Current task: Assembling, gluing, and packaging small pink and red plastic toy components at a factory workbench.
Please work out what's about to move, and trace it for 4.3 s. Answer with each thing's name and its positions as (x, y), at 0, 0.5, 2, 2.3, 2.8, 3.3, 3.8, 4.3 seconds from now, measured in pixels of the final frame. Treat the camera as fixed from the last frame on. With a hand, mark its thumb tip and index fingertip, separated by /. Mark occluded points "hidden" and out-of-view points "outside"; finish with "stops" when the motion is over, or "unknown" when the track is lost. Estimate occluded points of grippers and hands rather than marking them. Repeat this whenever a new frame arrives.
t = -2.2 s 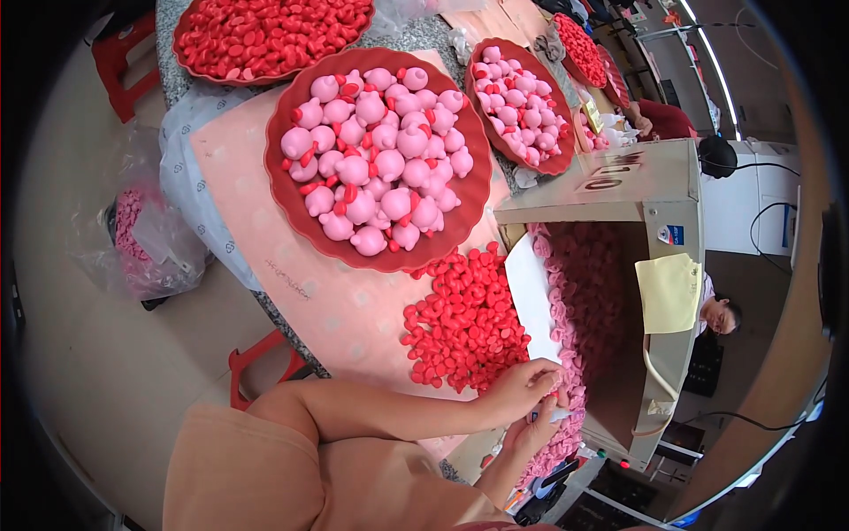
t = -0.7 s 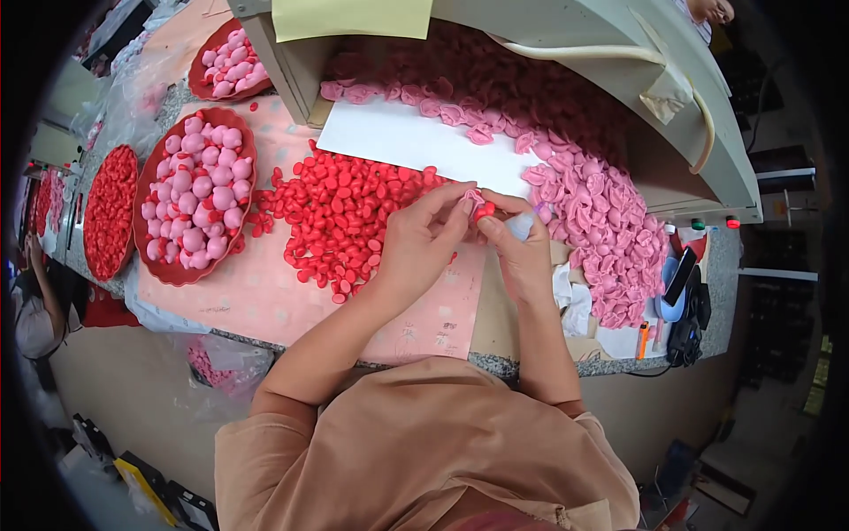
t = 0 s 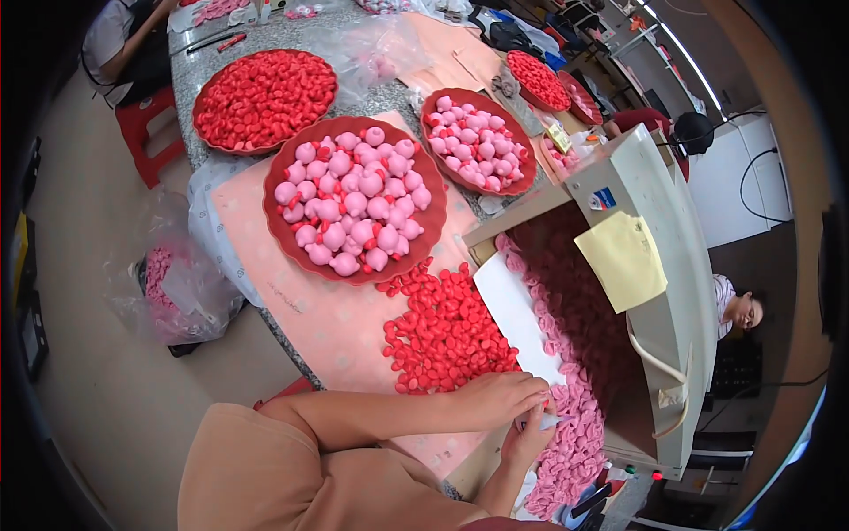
translucent glue bottle with blue label: (536, 422) (539, 427) (527, 426) (531, 426) (522, 429) (519, 426) stops
purple-tipped nozzle cap: (557, 418) (561, 421) (541, 422) (548, 422) (541, 423) (538, 419) (537, 418) (541, 412)
left hand: (538, 401)/(542, 391) (547, 404)/(545, 398) (523, 402)/(528, 404) (532, 403)/(540, 407) (531, 409)/(532, 409) (532, 400)/(533, 409) (530, 400)/(534, 409) (521, 404)/(538, 373)
right hand: (538, 404)/(540, 394) (547, 411)/(545, 398) (514, 413)/(515, 401) (523, 409)/(520, 400) (518, 411)/(512, 405) (519, 408)/(513, 400) (519, 410)/(512, 399) (531, 407)/(521, 398)

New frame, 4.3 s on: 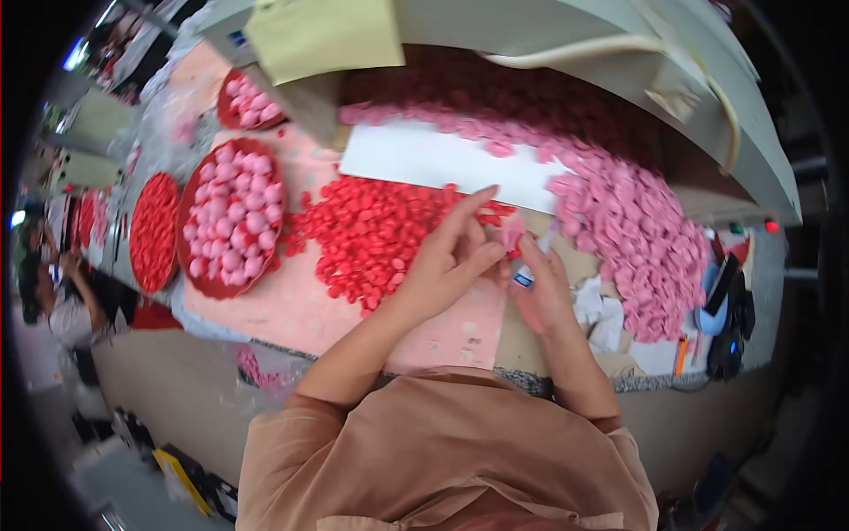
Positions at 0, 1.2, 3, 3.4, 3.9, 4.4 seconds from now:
pink toy shell with red piece: (512, 238) (499, 237) (506, 251) (508, 251) (526, 280) (532, 285)
translucent glue bottle with blue label: (532, 263) (605, 251) (579, 261) (586, 257) (610, 245) (604, 270)
purple-tipped nozzle cap: (548, 236) (560, 240) (541, 249) (544, 248) (622, 207) (622, 232)
left hand: (496, 250)/(494, 199) (473, 218)/(505, 210) (483, 227)/(511, 232) (482, 228)/(511, 232) (515, 266)/(528, 258) (548, 271)/(553, 243)
right hand: (528, 239)/(511, 237) (611, 256)/(602, 239) (567, 263)/(579, 247) (581, 256)/(582, 245) (629, 255)/(612, 229) (610, 287)/(610, 258)

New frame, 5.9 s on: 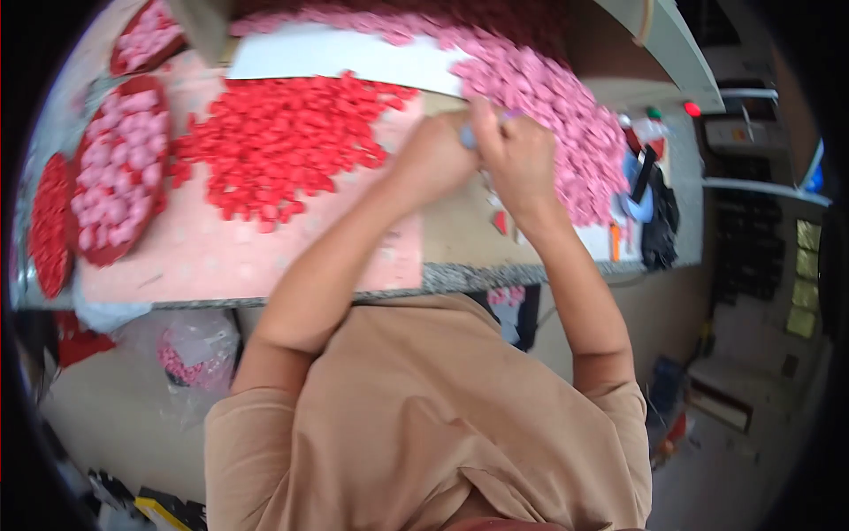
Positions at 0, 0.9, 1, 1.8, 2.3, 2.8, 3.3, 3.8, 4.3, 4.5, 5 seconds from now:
translucent glue bottle with blue label: (472, 134) (436, 89) (428, 90) (233, 214) (341, 228) (421, 184) (417, 255) (428, 239) (481, 154) (460, 169) (454, 171)
purple-tipped nozzle cap: (508, 115) (450, 64) (444, 62) (229, 200) (345, 197) (455, 118) (461, 173) hidden hidden hidden hidden
left hand: (492, 147)/(490, 136) (474, 81)/(452, 89) (467, 78)/(444, 89) (275, 176)/(249, 125) (398, 235)/(342, 128) (135, 274)/(136, 253) (153, 257)/(148, 254) (159, 255)/(155, 247) (144, 267)/(144, 257) (141, 268)/(140, 258) (110, 298)/(119, 281)
right hand: (472, 109)/(489, 136) (502, 114)/(499, 103) (498, 135)/(502, 125) (338, 187)/(322, 161) (372, 251)/(357, 216) (427, 195)/(416, 160) (438, 235)/(425, 197) (426, 232)/(426, 204) (465, 162)/(477, 143) (443, 182)/(455, 157) (519, 192)/(521, 190)

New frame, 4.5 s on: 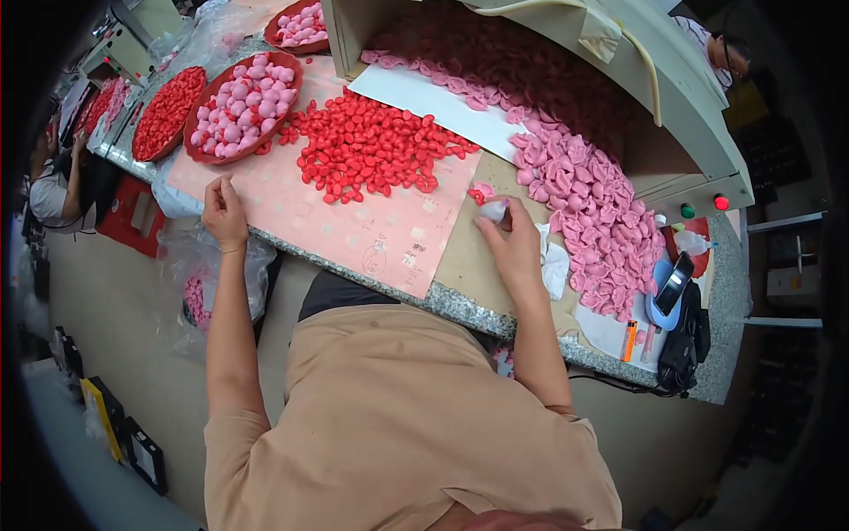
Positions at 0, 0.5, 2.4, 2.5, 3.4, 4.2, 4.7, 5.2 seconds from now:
black and yellow pliers: hidden hidden hidden hidden hidden (54, 139) (54, 139) (96, 167)
left hand: (225, 182)/(229, 177) (191, 183)/(204, 179) (110, 197)/(109, 197) (107, 194)/(106, 193) (97, 182)/(98, 181) (74, 139)/(85, 140) (69, 163)/(93, 165) (103, 167)/(104, 156)
right hand: (479, 224)/(495, 207) (537, 245)/(540, 244) (562, 185)/(560, 181) (472, 295)/(471, 288) (471, 287)/(487, 298) (480, 289)/(494, 303) (464, 277)/(464, 277) (407, 288)/(407, 281)

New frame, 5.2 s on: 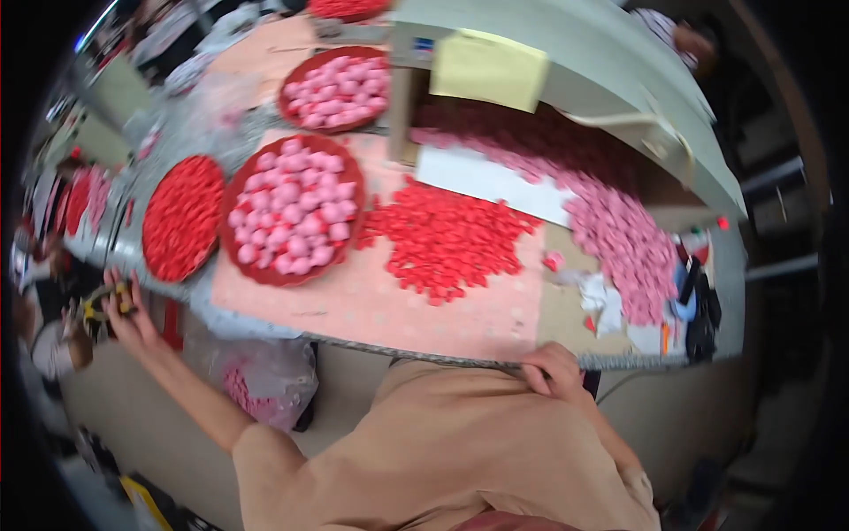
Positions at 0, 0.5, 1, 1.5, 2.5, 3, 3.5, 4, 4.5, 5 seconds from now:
translucent glue bottle with blue label: (566, 277) (566, 277) (563, 276) (568, 292) (550, 273) (559, 296) (563, 296) (537, 249) (541, 271) (565, 279)
black and yellow pliers: (109, 301) (610, 358) (622, 361) (593, 353) (611, 337) (610, 355) (591, 349) (586, 339) (573, 316) (564, 293)
purple-tipped nozzle cap: hidden hidden (566, 272) (585, 290) (546, 268) (558, 290) (566, 291) (534, 229) (547, 250) (579, 267)
left hand: (114, 295)/(109, 279) (529, 389)/(523, 357) (560, 290)/(561, 265) (571, 299)/(577, 279) (564, 273)/(555, 275) (560, 330)/(561, 316) (571, 311)/(562, 301) (558, 263)/(539, 262) (561, 282)/(548, 273) (578, 295)/(566, 278)
right hand: (525, 364)/(527, 361) (538, 377)/(522, 347) (595, 378)/(571, 363) (583, 373)/(538, 353) (581, 366)/(560, 341) (601, 378)/(571, 371) (602, 376)/(548, 360) (585, 343)/(561, 330) (584, 329)/(564, 313) (583, 295)/(587, 306)

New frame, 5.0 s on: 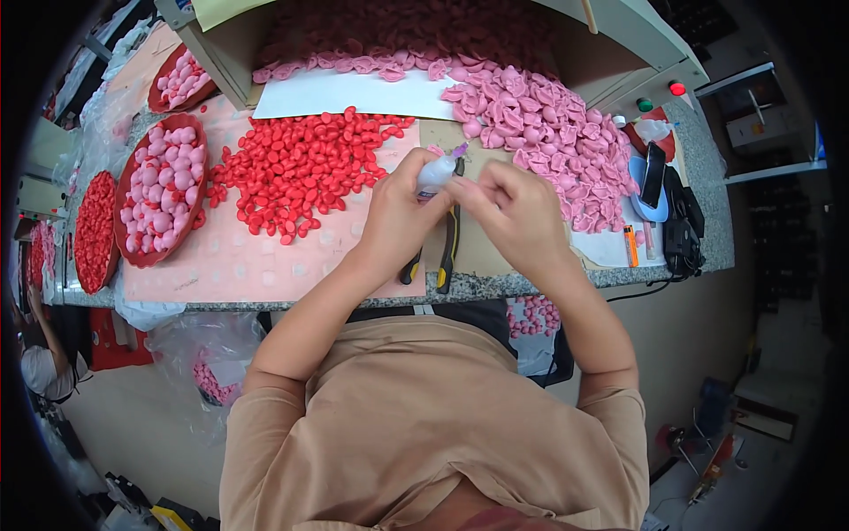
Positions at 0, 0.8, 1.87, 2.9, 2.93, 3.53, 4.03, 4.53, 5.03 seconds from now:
translucent glue bottle with blue label: (435, 174) (457, 196) (444, 220) (464, 215) (464, 216) (435, 154) (396, 154) (377, 133) (375, 119)
purple-tipped nozzle cap: (456, 155) (482, 184) (472, 205) (513, 187) (521, 184) (493, 205) stops
left hand: (462, 192)/(444, 175) (471, 225)/(467, 200) (462, 240)/(472, 208) (472, 229)/(470, 213) (473, 231)/(471, 215) (446, 170)/(456, 143) (406, 165)/(408, 137) (387, 141)/(380, 115) (382, 128)/(371, 101)
right hand: (462, 189)/(480, 205) (459, 204)/(483, 200) (471, 229)/(475, 206) (496, 204)/(497, 186) (506, 200)/(505, 181) (499, 221)/(499, 190) (693, 209)/(686, 196) (665, 139)/(664, 135) (642, 131)/(644, 123)

